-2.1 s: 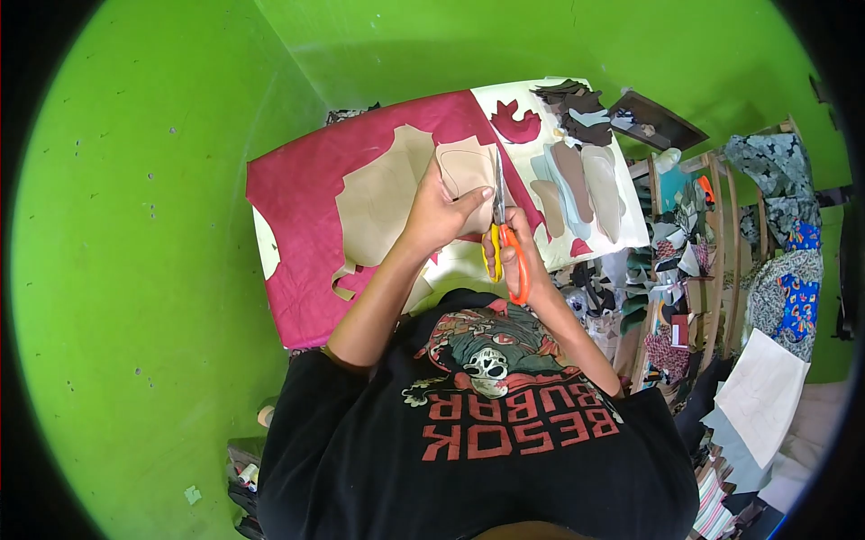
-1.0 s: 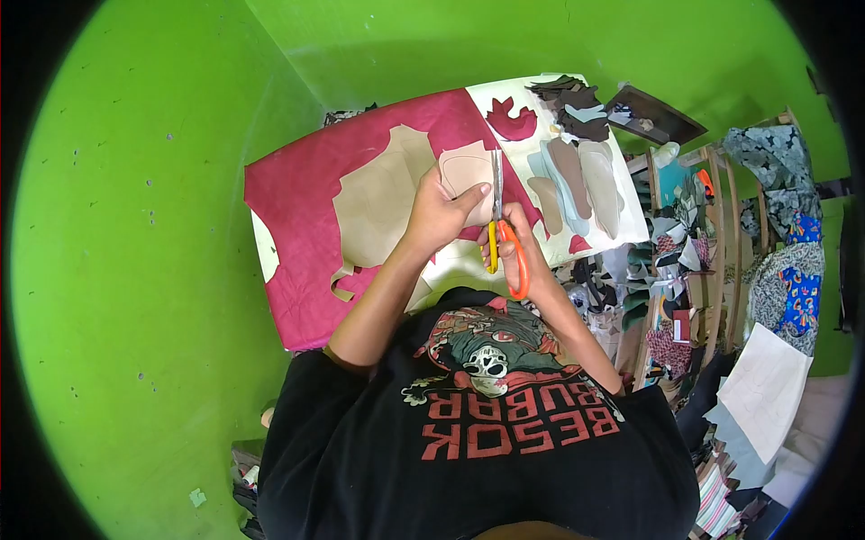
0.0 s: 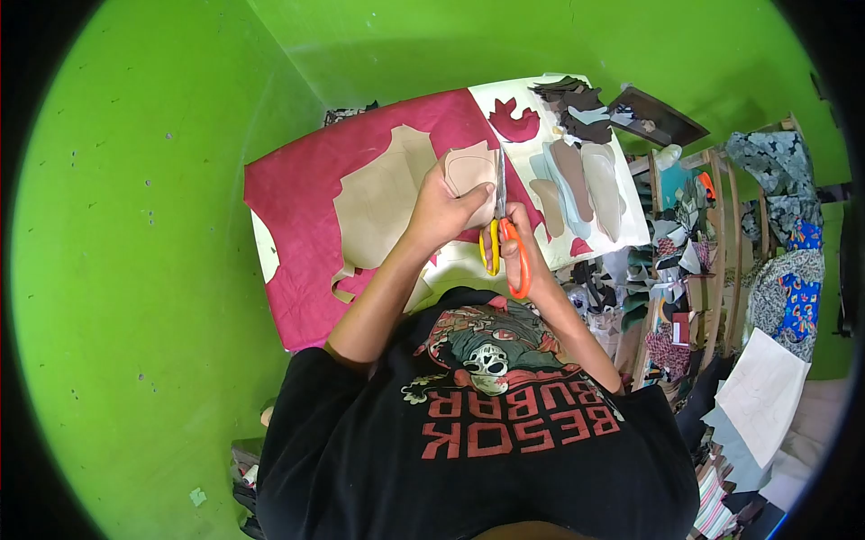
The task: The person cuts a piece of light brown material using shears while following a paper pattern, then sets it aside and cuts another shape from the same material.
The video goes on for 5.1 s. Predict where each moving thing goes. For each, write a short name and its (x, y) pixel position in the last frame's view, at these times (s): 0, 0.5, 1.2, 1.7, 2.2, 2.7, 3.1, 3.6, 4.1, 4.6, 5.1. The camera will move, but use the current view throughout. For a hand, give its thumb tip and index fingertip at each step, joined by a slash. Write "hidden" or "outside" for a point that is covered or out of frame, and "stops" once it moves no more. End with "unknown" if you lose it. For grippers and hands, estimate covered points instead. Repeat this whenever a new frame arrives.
orange and yellow handled shears: (500, 220) (499, 215) (496, 221) (496, 225) (498, 225) (501, 226) (502, 227) (503, 230) (507, 232) stops
light brown piece with traced insole outline: (472, 184) (469, 180) (463, 185) (464, 188) (465, 190) (465, 199) (466, 221) (465, 222) (461, 225) stops
left hand: (489, 185)/(482, 163) (484, 175)/(480, 159) (483, 183)/(477, 161) (484, 188)/(477, 166) (482, 186)/(477, 166) (486, 184)/(485, 174) (487, 186)/(485, 181) (489, 191)/(488, 185) (488, 195)/(488, 192) (491, 199)/(491, 196) (493, 201)/(493, 197)
right hand: (511, 249)/(494, 217) (516, 240)/(491, 217) (519, 247)/(487, 224) (490, 250)/(491, 225) (493, 252)/(495, 223) (490, 256)/(499, 228) (495, 259)/(499, 228) (500, 263)/(499, 228) (538, 256)/(497, 238) (533, 260)/(498, 236) (532, 265)/(504, 237)

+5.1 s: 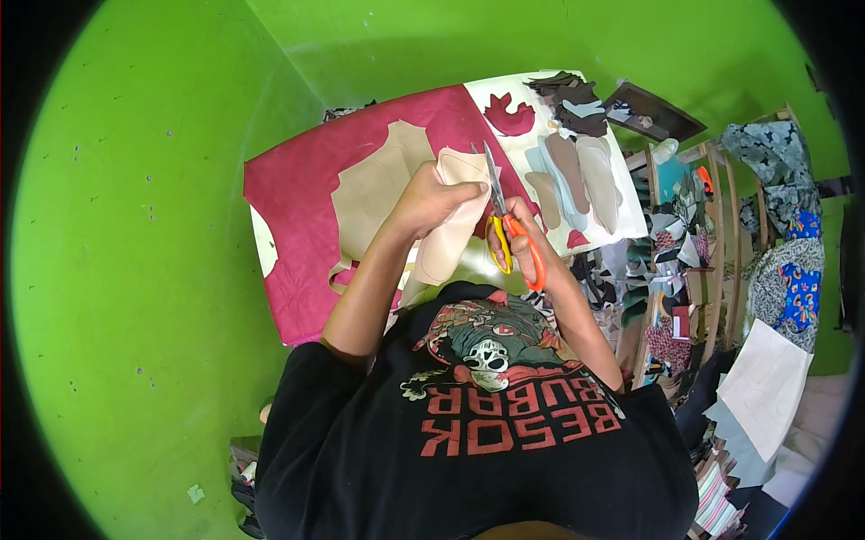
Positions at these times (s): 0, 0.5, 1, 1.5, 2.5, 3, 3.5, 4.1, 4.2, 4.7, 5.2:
orange and yellow handled shears: (503, 216) (509, 214) (502, 210) (498, 211) (492, 203) stops
light brown piece with traced insole outline: (454, 216) (462, 183) (453, 198) (443, 199) (445, 189) (440, 156) (439, 167) stops
left hand: (483, 184)/(484, 182) (476, 176)/(479, 172) (475, 179)/(481, 173) (468, 181)/(475, 174) (470, 179)/(475, 173) (458, 160)/(469, 169) (476, 167)/(478, 175) (481, 173)/(482, 174) (476, 170)/(479, 183) (480, 170)/(482, 176) (469, 160)/(475, 164)
right hand: (522, 244)/(496, 221) (530, 238)/(508, 218) (522, 235)/(503, 217) (492, 236)/(498, 213) (502, 220)/(483, 211) (475, 221)/(486, 207) (494, 217)/(484, 201) (488, 219)/(489, 205) (483, 219)/(488, 204) (494, 220)/(488, 200) (478, 221)/(489, 203)

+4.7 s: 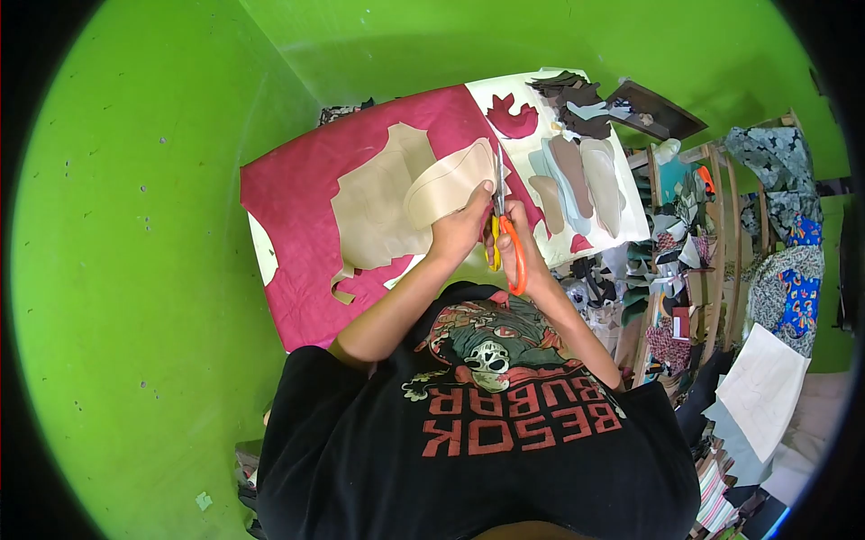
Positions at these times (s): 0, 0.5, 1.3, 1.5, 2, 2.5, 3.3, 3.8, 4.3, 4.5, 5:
orange and yellow handled shears: (499, 217) (497, 217) (506, 222) (506, 219) (496, 225) (493, 229) (505, 229) (511, 231) (511, 228) (513, 227) (506, 222)
light brown piece with traced insole outline: (449, 184) (451, 179) (458, 187) (456, 183) (447, 186) (442, 190) (458, 186) (466, 189) (468, 189) (469, 189) (459, 182)
left hand: (488, 185)/(490, 189) (478, 175)/(483, 177) (496, 188)/(499, 201) (494, 182)/(499, 201) (488, 185)/(487, 190) (480, 186)/(480, 194) (489, 187)/(494, 187) (501, 193)/(503, 201) (502, 194)/(502, 204) (506, 194)/(506, 205) (496, 174)/(493, 180)
right hand: (505, 242)/(496, 214) (488, 240)/(497, 218) (525, 252)/(498, 218) (524, 250)/(495, 217) (506, 250)/(488, 224) (494, 256)/(486, 227) (496, 256)/(499, 224) (506, 254)/(501, 224) (504, 249)/(503, 225) (503, 247)/(506, 228) (490, 238)/(501, 224)

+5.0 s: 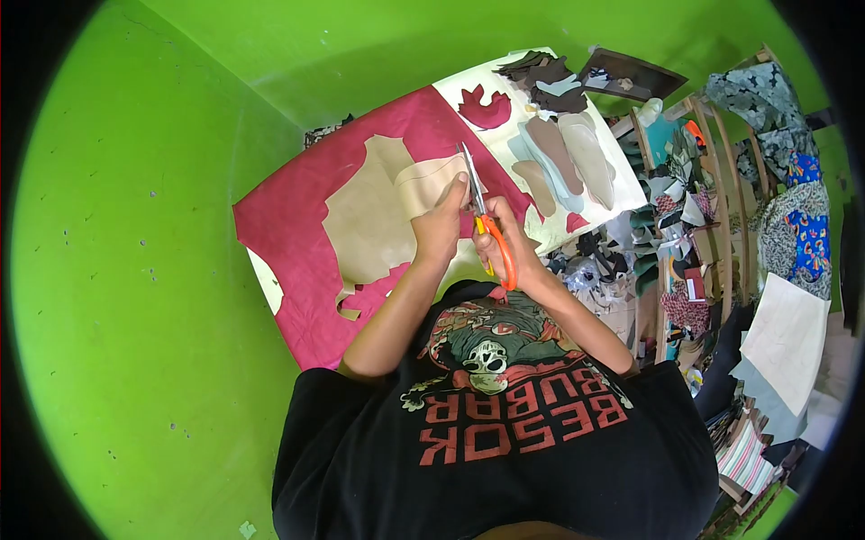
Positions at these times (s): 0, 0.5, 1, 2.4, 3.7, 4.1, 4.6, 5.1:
orange and yellow handled shears: (482, 216) (479, 212) (474, 214) (475, 211) (474, 215) (472, 219) (463, 220) (461, 231)
light brown piece with traced insole outline: (427, 185) (430, 183) (423, 186) (426, 184) (428, 185) (425, 186) (412, 189) (405, 181)
left hand: (461, 170)/(462, 177) (461, 175)/(458, 176) (455, 182)/(457, 184) (458, 178)/(453, 175) (461, 188)/(452, 178) (458, 188)/(451, 181) (445, 192)/(440, 187) (438, 187)/(431, 181)
right hand: (467, 235)/(480, 218) (478, 235)/(475, 211) (472, 239)/(470, 212) (472, 237)/(473, 207) (482, 237)/(466, 212) (482, 240)/(464, 213) (467, 243)/(458, 218) (460, 253)/(460, 228)

